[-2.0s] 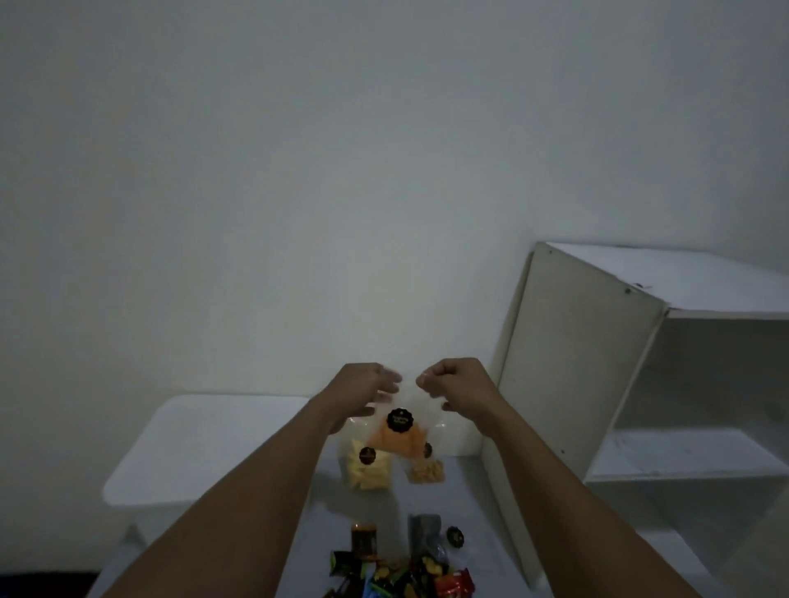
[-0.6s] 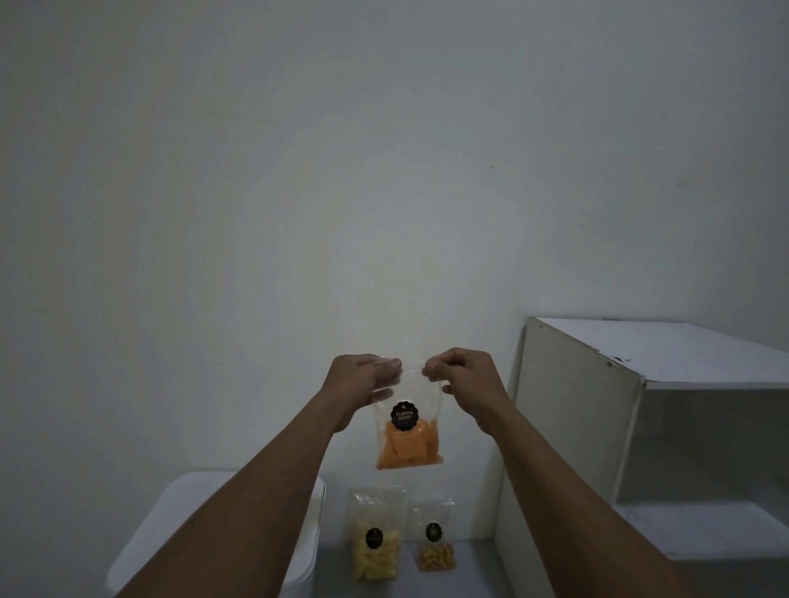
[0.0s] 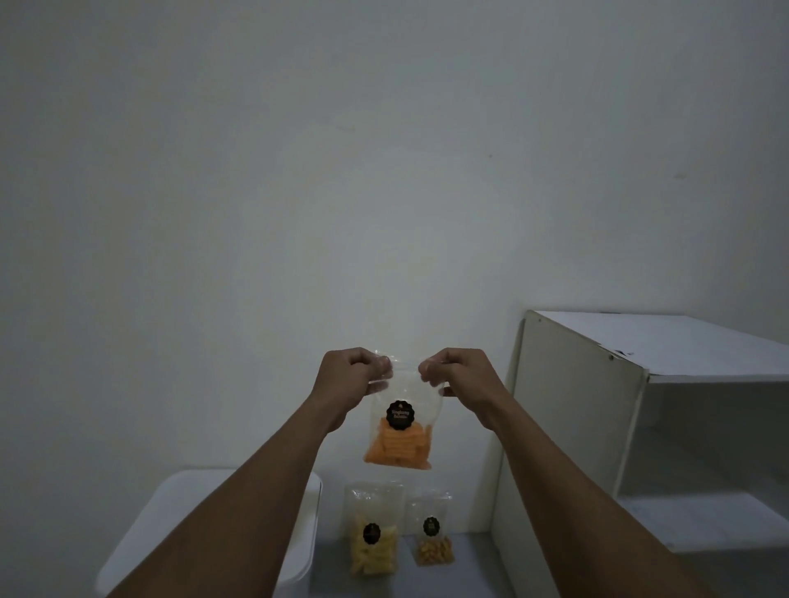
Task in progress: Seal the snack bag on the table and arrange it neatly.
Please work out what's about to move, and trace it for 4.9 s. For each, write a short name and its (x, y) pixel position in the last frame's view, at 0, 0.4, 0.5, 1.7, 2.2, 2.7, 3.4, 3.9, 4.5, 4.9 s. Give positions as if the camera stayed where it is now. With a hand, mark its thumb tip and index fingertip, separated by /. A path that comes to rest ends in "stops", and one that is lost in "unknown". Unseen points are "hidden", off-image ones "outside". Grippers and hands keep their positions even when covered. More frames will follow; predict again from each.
clear bag of orange snacks: (401, 418) (402, 423) (396, 426) (401, 431) (389, 429) (391, 459) (386, 528) (377, 563) stops
left hand: (385, 361)/(386, 371) (395, 365)/(393, 373) (394, 367)/(391, 375) (389, 371)/(388, 388) (396, 389)/(398, 395) (393, 412)/(397, 417) (375, 493)/(376, 507) (358, 541)/(368, 553) (414, 564)/(409, 554) outside/(451, 596)
right hand: (427, 371)/(424, 374) (414, 367)/(415, 373) (409, 369)/(410, 371) (417, 382)/(417, 389) (415, 400)/(413, 411) (413, 424)/(405, 431) (418, 514)/(404, 515) (399, 548)/(396, 549) (443, 573)/(448, 558) outside

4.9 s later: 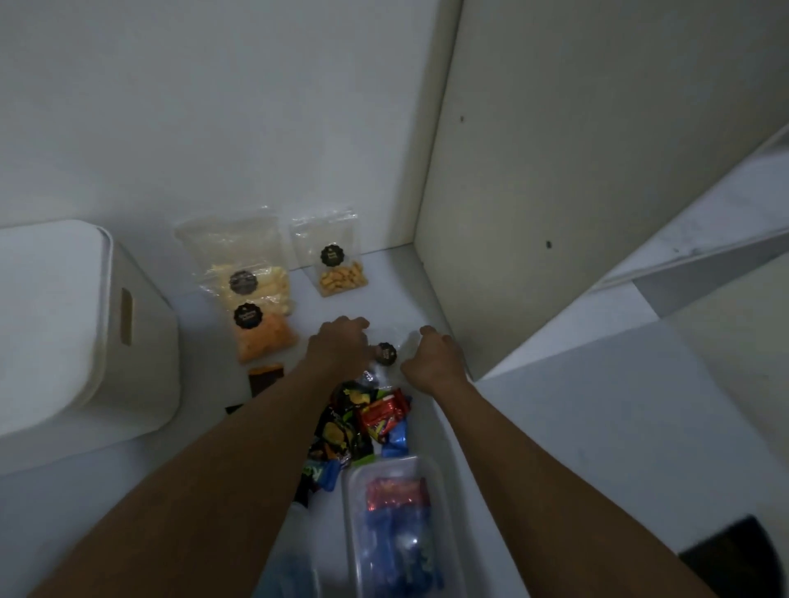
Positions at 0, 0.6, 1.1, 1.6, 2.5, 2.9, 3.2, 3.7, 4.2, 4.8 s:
clear bag of dark snacks: (385, 358) (334, 340) (180, 370) hidden hidden hidden hidden hidden hidden hidden
left hand: (379, 344)/(365, 321) (311, 335)/(311, 338) (118, 223)/(127, 223) unknown
right hand: (406, 364)/(422, 334) (377, 326)/(385, 321) (222, 210)/(228, 212) unknown

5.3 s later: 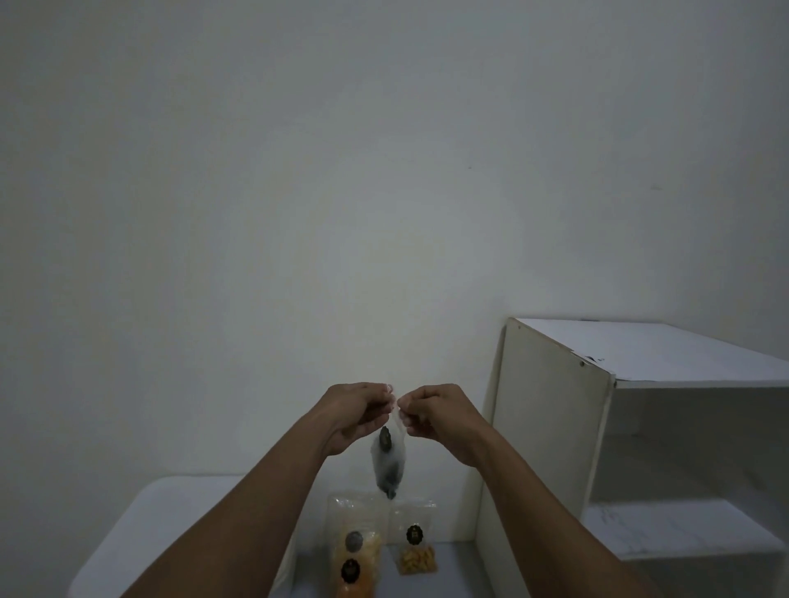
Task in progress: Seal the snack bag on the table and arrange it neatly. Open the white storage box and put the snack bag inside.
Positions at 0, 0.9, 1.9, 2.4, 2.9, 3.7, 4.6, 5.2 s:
clear bag of dark snacks: (388, 454) (417, 514) (422, 553) (422, 545) (413, 555) stops
white storage box lid: (170, 524) (170, 524) (170, 524) (170, 524) (170, 524) (198, 531) (201, 514) (181, 527)
left hand: (390, 396)/(394, 395) (392, 486)/(388, 478) (405, 542)/(402, 544) (404, 533)/(393, 532) (337, 482)/(330, 479) (151, 546)/(109, 521) (111, 509)/(122, 487) (77, 537)/(77, 512)
right hand: (409, 408)/(399, 410) (441, 500)/(425, 493) (444, 554)/(439, 533) (441, 539)/(445, 519) (383, 499)/(393, 489) (250, 538)/(286, 534) (251, 520)/(276, 530) (254, 517)/(272, 512)

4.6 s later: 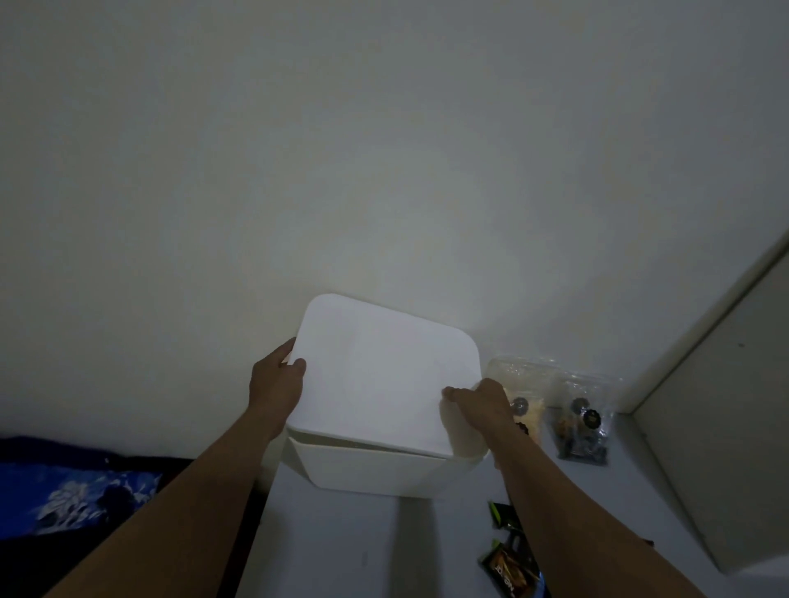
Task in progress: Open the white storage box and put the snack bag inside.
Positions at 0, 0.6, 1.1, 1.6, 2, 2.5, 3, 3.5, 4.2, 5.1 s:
clear bag of orange snacks: (523, 429) (523, 429) (523, 429) (523, 429) (523, 429) (523, 429) (523, 429) (523, 429) (519, 433) (538, 432)
white storage box lid: (383, 375) (376, 385) (353, 533) outside outside outside (378, 574) stops
left hand: (298, 364)/(298, 340) (292, 403)/(276, 372) outside/(236, 566) outside outside outside outside/(457, 537) (611, 476)/(571, 457) (517, 414)/(491, 395) (539, 407)/(551, 392)
right hand: (442, 389)/(464, 398) (477, 400)/(488, 393) (477, 594)/(489, 577) outside outside outside outside (651, 475)/(654, 474) (606, 418)/(622, 399) (619, 402)/(612, 377)

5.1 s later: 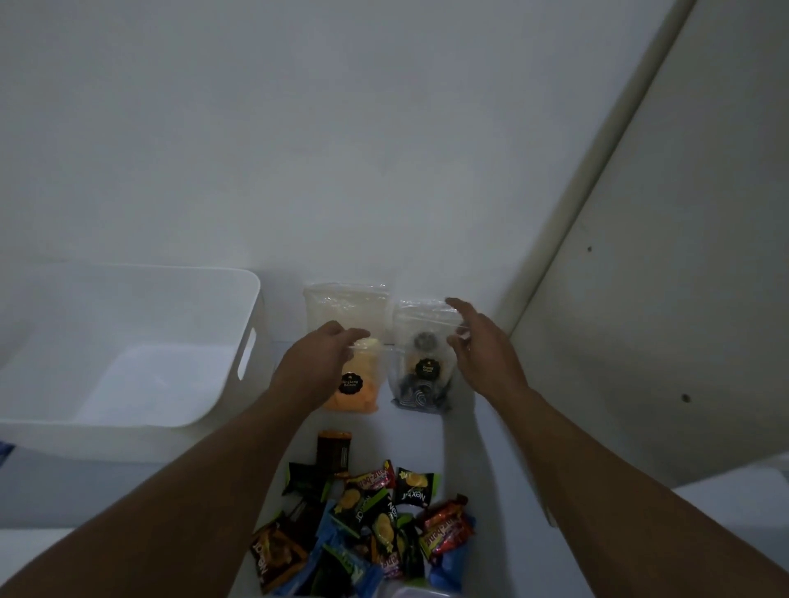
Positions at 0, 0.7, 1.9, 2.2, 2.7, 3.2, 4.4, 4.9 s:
clear bag of orange snacks: (353, 377) (305, 310) (53, 329) (93, 331) (211, 362) (229, 369) (225, 375) (225, 375)
clear bag of dark snacks: (425, 369) (425, 308) (200, 347) (211, 335) (227, 328) stops
clear bag of yellow snacks: (351, 317) (351, 317) (351, 317) (351, 317) (351, 317) (351, 317) (355, 339) (356, 342)
left hand: (346, 348)/(367, 327) (268, 249)/(308, 223) outside/(19, 262) (44, 282)/(71, 271) (182, 322)/(204, 311) (203, 332)/(208, 318) (339, 325)/(318, 308) (327, 317)/(330, 292)
right hand: (452, 336)/(447, 305) (459, 255)/(424, 219) (178, 311)/(176, 301) (215, 293)/(212, 278) (241, 330)/(265, 292) (243, 335)/(257, 288) (437, 332)/(450, 309) (445, 335)/(435, 302)

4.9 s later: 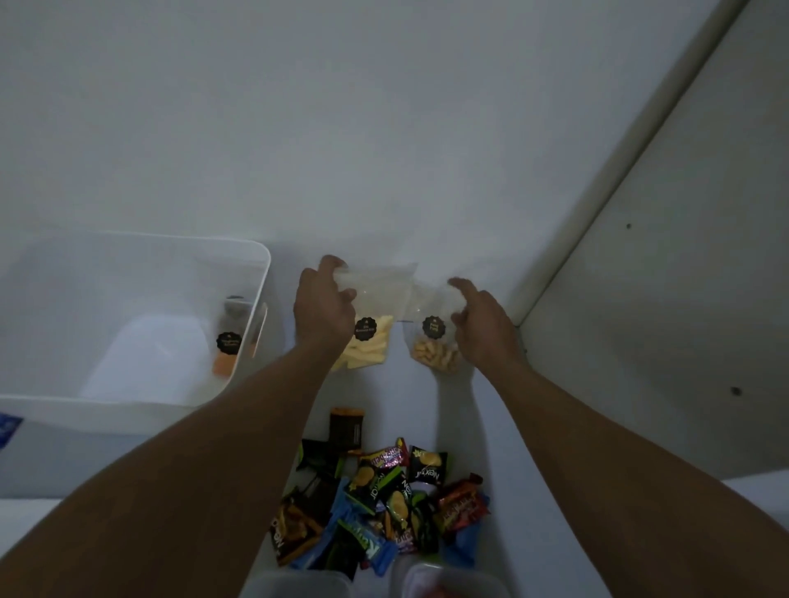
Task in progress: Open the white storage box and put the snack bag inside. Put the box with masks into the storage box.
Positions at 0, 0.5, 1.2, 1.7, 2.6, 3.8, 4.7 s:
clear bag of yellow snacks: (369, 319) (338, 268) outside outside (54, 272) (180, 361) (117, 421)
small clear bag of brown snacks: (434, 329) (435, 308) (126, 283) (150, 371) (176, 369) hidden hidden
left hand: (341, 293)/(343, 267) (289, 209)/(326, 191) outside outside outside/(24, 200) (168, 309)/(170, 293) outside/(188, 566)
right hand: (461, 314)/(452, 280) (469, 258)/(455, 248) (161, 205)/(158, 203) (166, 329)/(166, 318) (228, 322)/(247, 276) (232, 319)/(260, 297) outside

